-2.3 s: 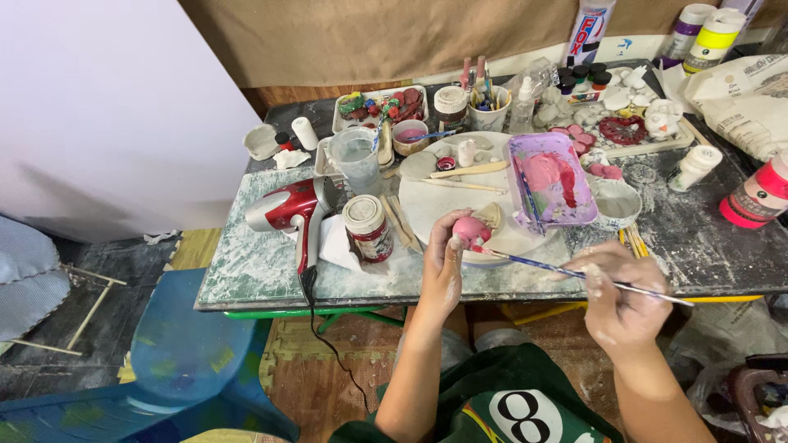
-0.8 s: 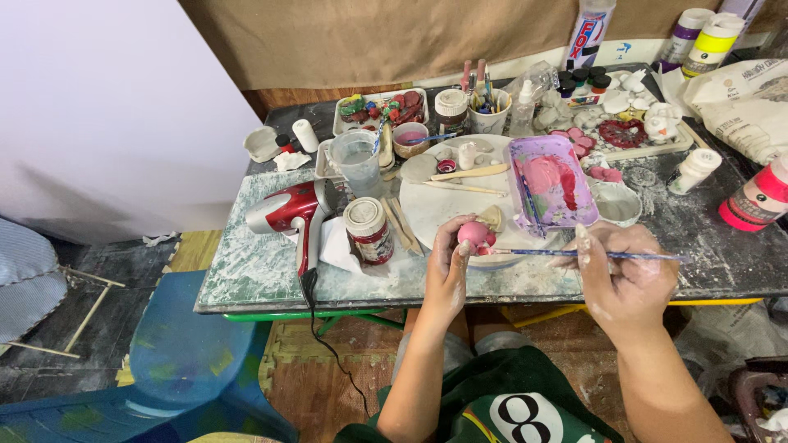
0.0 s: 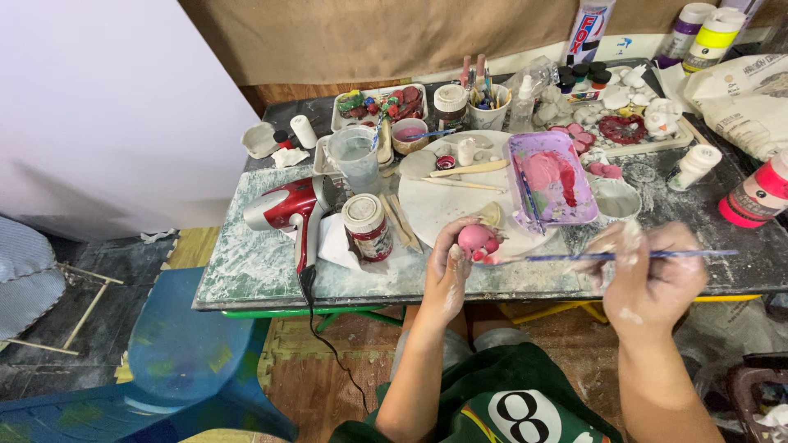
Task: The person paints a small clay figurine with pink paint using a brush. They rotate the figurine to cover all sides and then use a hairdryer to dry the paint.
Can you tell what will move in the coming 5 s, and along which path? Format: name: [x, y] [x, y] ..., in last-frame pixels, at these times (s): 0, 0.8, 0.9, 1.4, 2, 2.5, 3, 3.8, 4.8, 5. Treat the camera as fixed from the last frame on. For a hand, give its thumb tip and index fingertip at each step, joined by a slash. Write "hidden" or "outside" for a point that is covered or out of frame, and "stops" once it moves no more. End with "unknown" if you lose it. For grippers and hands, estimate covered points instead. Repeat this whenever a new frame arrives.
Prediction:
small pink clay figurine: [478, 241] [480, 244] [478, 238] [477, 238] [467, 236] [468, 234] [465, 231] [459, 236] [437, 225] [443, 226]
long blue-handled paintbrush: [616, 256] [613, 266] [599, 258] [613, 259] [585, 303] [576, 311] [564, 302] [699, 264] [618, 182] [636, 189]
left hand: [454, 249]/[472, 221] [451, 245]/[480, 221] [450, 244]/[479, 220] [454, 250]/[471, 217] [441, 240]/[463, 215] [439, 239]/[462, 214] [445, 239]/[456, 212] [445, 245]/[451, 214] [439, 231]/[431, 210] [443, 235]/[438, 211]
right hand: [622, 231]/[632, 257] [633, 244]/[636, 260] [627, 237]/[628, 261] [644, 239]/[643, 260] [598, 297]/[597, 305] [585, 313]/[584, 314] [569, 311]/[569, 305] [698, 250]/[682, 257] [619, 176]/[631, 187] [618, 177]/[629, 194]

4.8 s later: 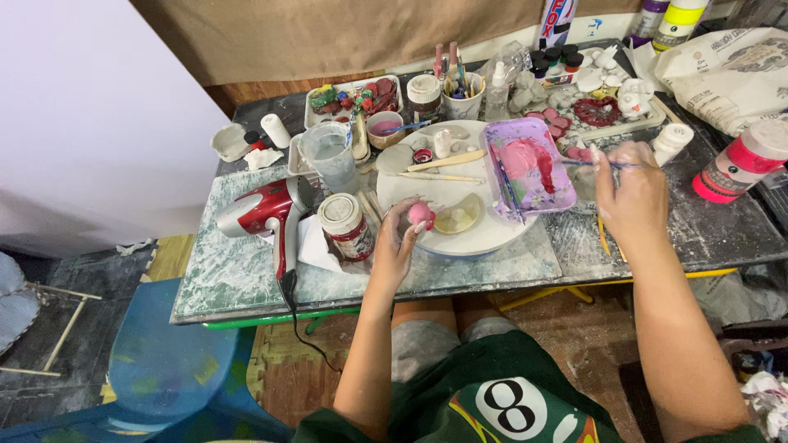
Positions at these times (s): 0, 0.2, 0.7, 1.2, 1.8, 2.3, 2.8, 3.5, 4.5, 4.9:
small pink clay figurine: [421, 217] [427, 217] [427, 226] [428, 228] stops
long blue-handled paintbrush: [597, 164] [614, 170] [602, 229] [512, 250] [512, 250] [508, 252] [501, 262] [504, 264] [514, 247] [506, 252]
left hand: [423, 223]/[414, 201] [427, 226]/[421, 202] [425, 236]/[418, 212] [431, 242]/[419, 218] [432, 244]/[419, 221] [433, 246]/[420, 221] stops
right hand: [598, 158]/[610, 168] [596, 158]/[608, 175] [604, 214]/[601, 225] [526, 245]/[519, 246] [521, 245]/[526, 248] [514, 253]/[520, 252] [508, 262]/[511, 256] [510, 262]/[515, 259] [521, 242]/[524, 241] [513, 250]/[519, 248]

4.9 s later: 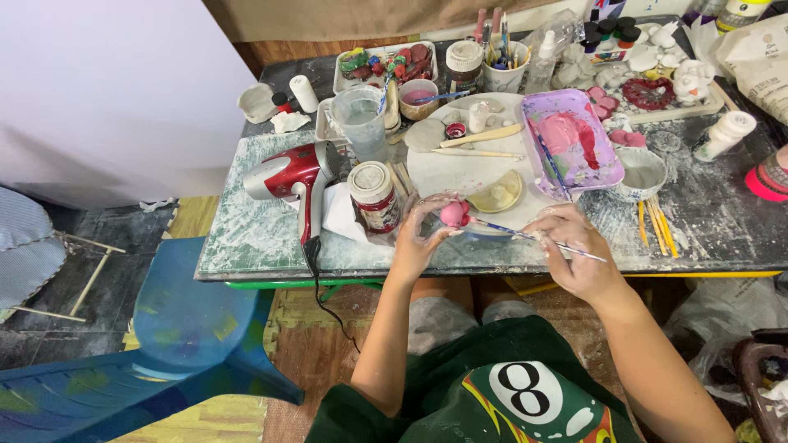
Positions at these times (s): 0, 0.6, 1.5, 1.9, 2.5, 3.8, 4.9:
long blue-handled paintbrush: [536, 239] [545, 234] [697, 164] [650, 158] [667, 164] [537, 231] [550, 251]
right hand: [543, 236]/[550, 235] [551, 228]/[565, 234] [724, 170]/[717, 180] [655, 143]/[655, 158] [673, 150]/[667, 168] [549, 225]/[534, 226] [565, 248]/[558, 246]

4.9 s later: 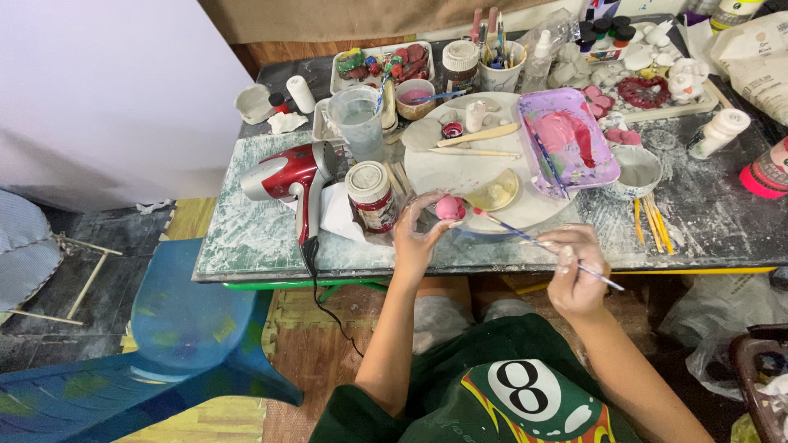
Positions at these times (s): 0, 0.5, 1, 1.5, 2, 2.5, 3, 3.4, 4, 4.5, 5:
small pink clay figurine: [451, 208] [446, 203] [460, 208] [461, 209] [470, 213] [470, 214] [468, 212] [469, 206] stops
long blue-handled paintbrush: [548, 249] [560, 260] [558, 263] [586, 259] [576, 251] [568, 266] [685, 267] [658, 143] [687, 147] [599, 228] [597, 239]
left hand: [454, 222]/[438, 199] [429, 211]/[440, 194] [439, 217]/[459, 203] [437, 218]/[462, 202] [443, 223]/[474, 209] [443, 223]/[473, 208] [438, 223]/[475, 205] [444, 214]/[471, 196] [444, 213]/[478, 196] [445, 216]/[480, 204] [446, 217]/[481, 202]
right hand: [564, 245]/[556, 244] [578, 263]/[573, 265] [570, 266]/[559, 261] [613, 255]/[605, 258] [601, 245]/[596, 241] [581, 271]/[571, 260] [688, 261]/[670, 258] [664, 138]/[666, 147] [690, 135]/[686, 154] [622, 213]/[611, 220] [608, 223]/[590, 229]

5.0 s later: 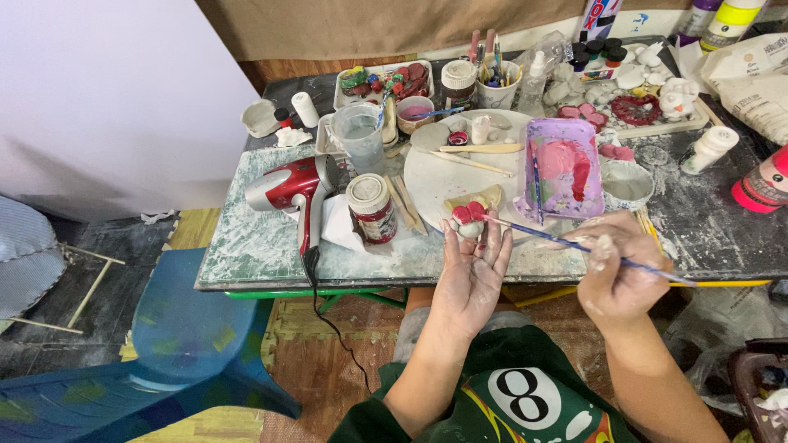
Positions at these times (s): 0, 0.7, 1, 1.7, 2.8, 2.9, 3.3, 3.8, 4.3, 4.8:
long blue-handled paintbrush: [589, 250] [590, 246] [589, 245] [630, 260] [593, 261] [585, 265] [711, 208] [632, 193] [668, 229] [620, 262]
purple paint tray: [564, 167] [564, 167] [564, 167] [564, 167] [564, 167] [564, 167] [564, 167] [574, 172] [558, 202] [503, 221]
left hand: [444, 228]/[478, 214] [442, 231]/[478, 217] [444, 232]/[482, 219] [443, 233]/[483, 216] [453, 238]/[456, 217] [451, 236]/[456, 216] [446, 233]/[451, 215] [447, 229]/[452, 214] [457, 228]/[460, 211] [473, 235]/[461, 214]
right hand: [599, 234]/[582, 240] [606, 232]/[604, 238] [611, 232]/[604, 240] [673, 266]/[669, 264] [600, 253]/[615, 253] [598, 258]/[609, 257] [716, 210]/[724, 213] [634, 185]/[642, 189] [664, 215]/[665, 225] [623, 252]/[628, 250]

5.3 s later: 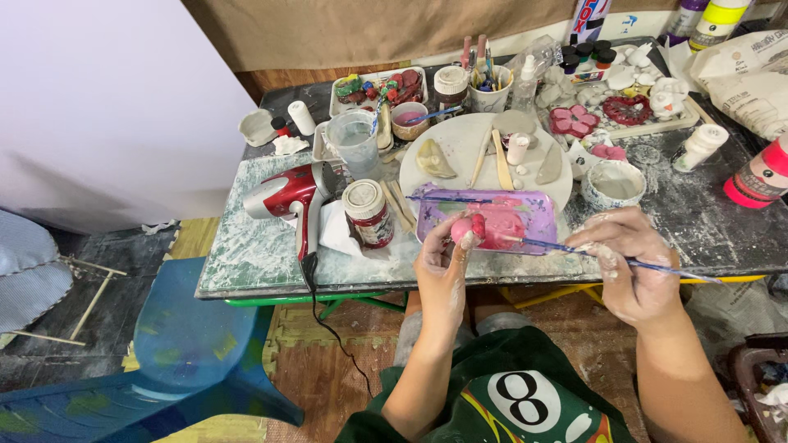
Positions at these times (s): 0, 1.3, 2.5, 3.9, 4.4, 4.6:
long blue-handled paintbrush: [608, 257] [611, 252] [606, 234] [579, 273] [575, 281] [563, 271]
left hand: [471, 237]/[460, 217] [452, 230]/[475, 232] [448, 240]/[483, 236] [443, 236]/[481, 226] [445, 240]/[471, 225] [441, 237]/[472, 225]
right hand: [602, 247]/[594, 252] [610, 241]/[610, 251] [598, 234]/[595, 231] [575, 271]/[584, 261] [570, 267]/[561, 261] [570, 265]/[566, 259]

